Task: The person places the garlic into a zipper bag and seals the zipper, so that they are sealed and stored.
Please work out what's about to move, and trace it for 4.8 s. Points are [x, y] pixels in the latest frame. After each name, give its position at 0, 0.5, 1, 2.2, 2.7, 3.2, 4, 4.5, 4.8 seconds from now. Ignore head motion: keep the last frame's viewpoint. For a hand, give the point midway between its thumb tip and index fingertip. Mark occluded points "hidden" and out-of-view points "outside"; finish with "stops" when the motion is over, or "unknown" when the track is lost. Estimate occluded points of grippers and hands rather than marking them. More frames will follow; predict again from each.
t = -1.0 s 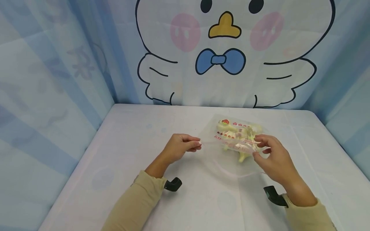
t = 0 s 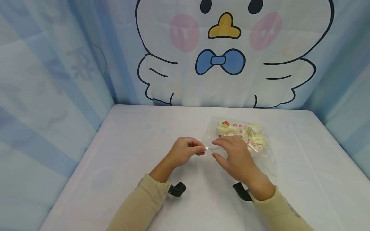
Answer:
clear zipper bag containing garlic: [241, 139] [243, 141] [243, 141] [243, 139] [242, 138] [239, 138] [233, 135] stops
left hand: [206, 148] [208, 148] [207, 148] [205, 147] [203, 147] [200, 146] [195, 143] [194, 143] unknown
right hand: [214, 149] [210, 149] [210, 150] [222, 151] [227, 152] [233, 152] [242, 152] [246, 154] [249, 156]

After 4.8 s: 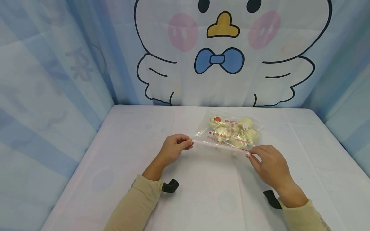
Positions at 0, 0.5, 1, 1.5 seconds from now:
right hand: [249, 154] [255, 157] [262, 158] [269, 159]

